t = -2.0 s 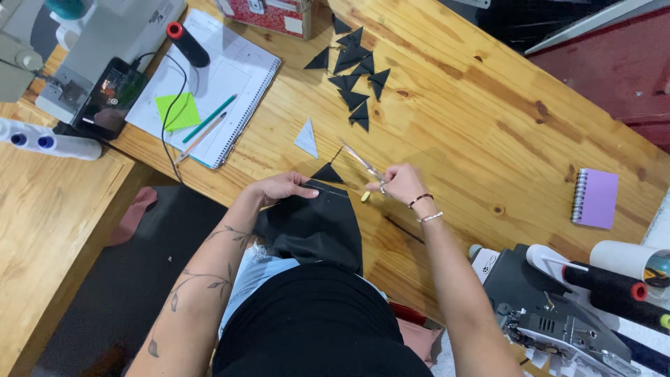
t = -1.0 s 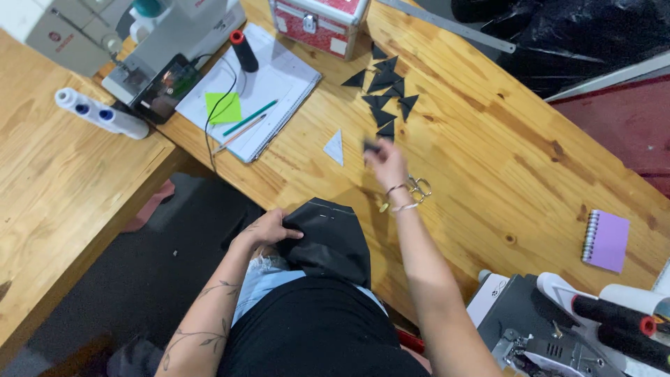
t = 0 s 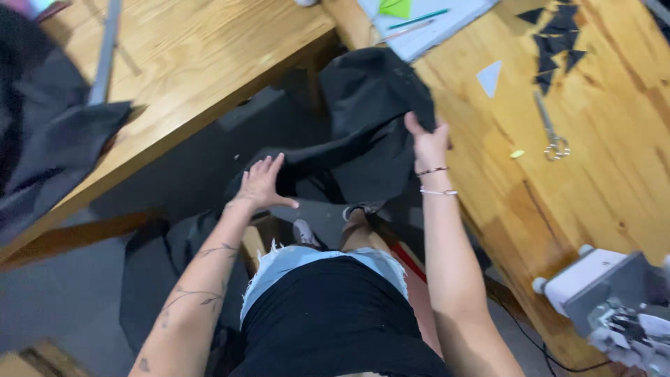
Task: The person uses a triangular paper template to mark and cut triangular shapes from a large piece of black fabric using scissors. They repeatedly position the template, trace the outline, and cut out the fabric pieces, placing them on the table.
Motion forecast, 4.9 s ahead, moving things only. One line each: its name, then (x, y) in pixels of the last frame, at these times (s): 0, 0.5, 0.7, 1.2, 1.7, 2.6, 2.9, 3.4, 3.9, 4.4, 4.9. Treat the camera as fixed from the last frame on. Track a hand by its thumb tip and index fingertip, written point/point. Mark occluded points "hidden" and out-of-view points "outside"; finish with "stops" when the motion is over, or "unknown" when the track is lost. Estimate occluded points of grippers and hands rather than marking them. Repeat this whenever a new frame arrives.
large black sewn fabric piece: (361, 131) (384, 133) (342, 152) (331, 181) (309, 200) (284, 212) (261, 211) (285, 222) (349, 219) (435, 179) (478, 167)
left hand: (297, 209)/(281, 154) (287, 160)/(304, 153) (320, 171)/(333, 167) (338, 201)/(341, 199) (237, 192)/(242, 172) (264, 204)/(263, 201) (272, 178)/(274, 172) (324, 169)/(323, 168) (390, 210)/(386, 203) (482, 173)/(475, 166) (538, 164)/(527, 157)
right hand: (405, 103)/(422, 108) (443, 122)/(476, 130) (395, 177)/(409, 147) (297, 193)/(313, 156) (344, 179)/(328, 171) (335, 166)/(335, 144) (315, 173)/(317, 157) (331, 188)/(336, 172) (394, 214)/(405, 207) (474, 178)/(478, 181) (512, 165)/(516, 173)

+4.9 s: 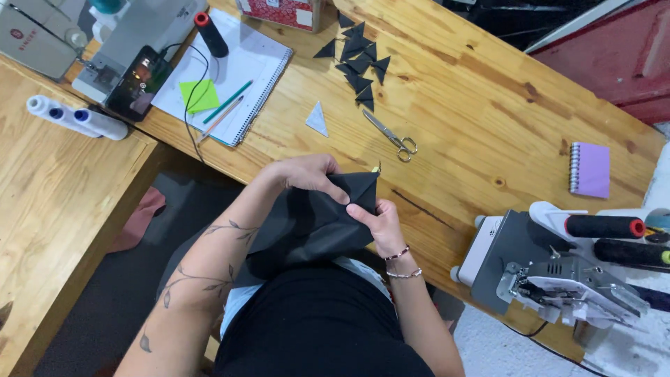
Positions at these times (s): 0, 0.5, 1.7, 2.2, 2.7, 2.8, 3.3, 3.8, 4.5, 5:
large black sewn fabric piece: (309, 225) (316, 211) (331, 213) stops
white triangular paper template: (316, 119) (316, 119) (316, 119) (316, 119) (316, 119) (316, 119) (326, 126) (345, 166) (338, 162) (338, 161)
left hand: (350, 203)/(346, 197) (347, 188)/(342, 184) (353, 182)/(358, 159) (356, 190)/(356, 160) (355, 192)/(352, 175) (352, 186)/(351, 174) (340, 192)/(346, 176) (334, 186)/(334, 182) (327, 168)/(329, 167) (334, 186)/(345, 169)
right hand: (343, 205)/(352, 209) (368, 202)/(361, 201) (359, 195)/(364, 197) (364, 179)/(369, 188) (332, 143)/(339, 134) (317, 134)/(328, 119) (323, 119)/(324, 109) (346, 170)/(352, 159) (341, 171)/(342, 164) (347, 174)/(343, 166)

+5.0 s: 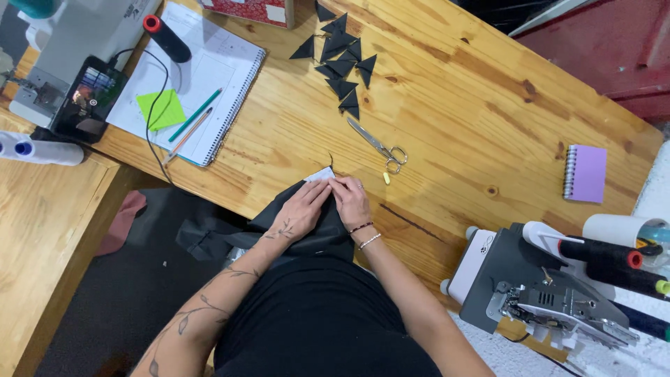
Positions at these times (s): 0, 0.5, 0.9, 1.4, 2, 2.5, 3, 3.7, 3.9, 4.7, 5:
large black sewn fabric piece: (316, 230) (316, 231) (316, 231) (313, 231) (315, 230) (312, 232) (313, 232) (301, 222) stops
small yellow chalk: (386, 178) (386, 178) (386, 178) (386, 178) (386, 178) (386, 178) (386, 178) (386, 178) (379, 183) (352, 186) (336, 192)
left hand: (318, 206)/(330, 188) (318, 206)/(330, 187) (318, 206)/(327, 186) (320, 206)/(326, 186) (320, 206)/(328, 186) (320, 207)/(328, 187) (320, 206)/(329, 186) (323, 175)/(331, 183) stops
right hand: (333, 188)/(328, 180) (330, 188)/(329, 183) (330, 189)/(330, 184) (329, 188)/(329, 184) (342, 196)/(341, 192) (334, 201)/(327, 191) (336, 200)/(328, 192) (356, 188)/(352, 182) (379, 178)/(393, 179) (367, 181)/(365, 172) (350, 186)/(349, 178)

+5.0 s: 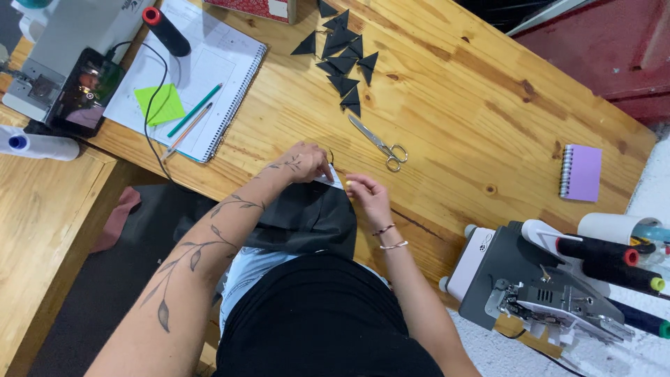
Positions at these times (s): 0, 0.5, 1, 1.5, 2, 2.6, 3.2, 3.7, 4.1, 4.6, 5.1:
white triangular paper template: (332, 179) (324, 175) (320, 175) (326, 173) (318, 176) (322, 174) stops
small yellow chalk: (349, 185) (324, 185) (324, 181) (324, 177) (325, 172) (317, 182) (331, 184) (332, 186) (351, 190) hidden hidden
right hand: (351, 182)/(350, 175) (321, 188)/(317, 181) (322, 188)/(320, 181) (309, 182)/(309, 180) (325, 178)/(327, 172) (319, 184)/(316, 178) (331, 188)/(328, 182) (331, 192)/(331, 185) (351, 193)/(351, 188) (336, 196)/(337, 194) (325, 192)/(323, 188)

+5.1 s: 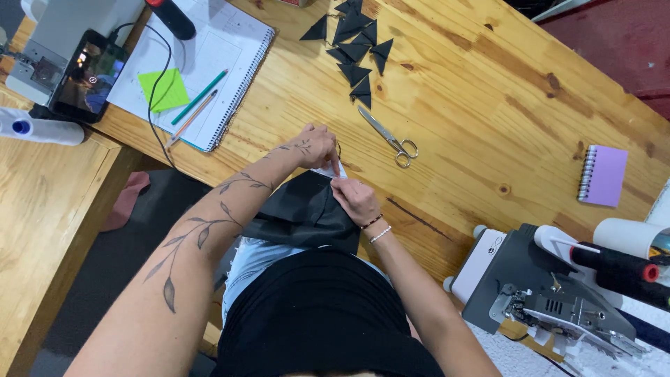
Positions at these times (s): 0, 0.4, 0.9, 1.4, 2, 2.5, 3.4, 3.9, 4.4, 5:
metal scissors: (390, 138) (390, 138) (390, 138) (390, 138) (389, 139) (387, 194) (384, 199) (386, 200) (363, 191) (361, 190)
white triangular paper template: (333, 171) (332, 170) (339, 168) (337, 172) (320, 128) stops
left hand: (329, 170)/(338, 170) (329, 169)/(338, 170) (327, 167)/(337, 168) (328, 168)/(340, 170) (314, 147)/(312, 134) (334, 204)/(330, 197) stops
right hand: (333, 188)/(331, 184) (328, 185)/(327, 180) (310, 176)/(315, 179) (383, 177)/(386, 172) (404, 157)/(404, 149) (388, 224)/(408, 206) (380, 219)/(392, 208) (382, 219)/(400, 208) (369, 214)/(387, 200) (367, 213)/(386, 200)

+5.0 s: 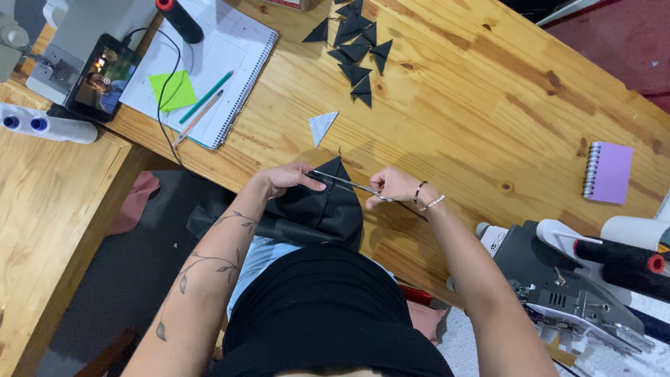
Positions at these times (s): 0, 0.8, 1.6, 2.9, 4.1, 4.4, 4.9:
metal scissors: (359, 186) (386, 150) (400, 149) stops
large black sewn fabric piece: (314, 213) (315, 214) (303, 219) (227, 258) (247, 248) (272, 224) (297, 173)
small black fabric triangle: hidden (331, 161) (331, 161) (331, 161) (353, 95) hidden hidden
pile of black fabric triangles: (354, 45) (354, 45) (354, 45) (354, 45) (348, 43) (352, 43) (350, 23)
left hand: (331, 192)/(325, 191) (326, 194)/(318, 191) (293, 203)/(292, 198) (196, 245)/(197, 242) (272, 217)/(277, 204) (306, 190)/(311, 181) (356, 33)/outside
right hand: (365, 208)/(384, 196) (393, 170)/(401, 168) (325, 208)/(330, 189) (367, 165)/(376, 158) (325, 102)/(372, 60) (321, 87)/(369, 39) (333, 75)/(359, 11)

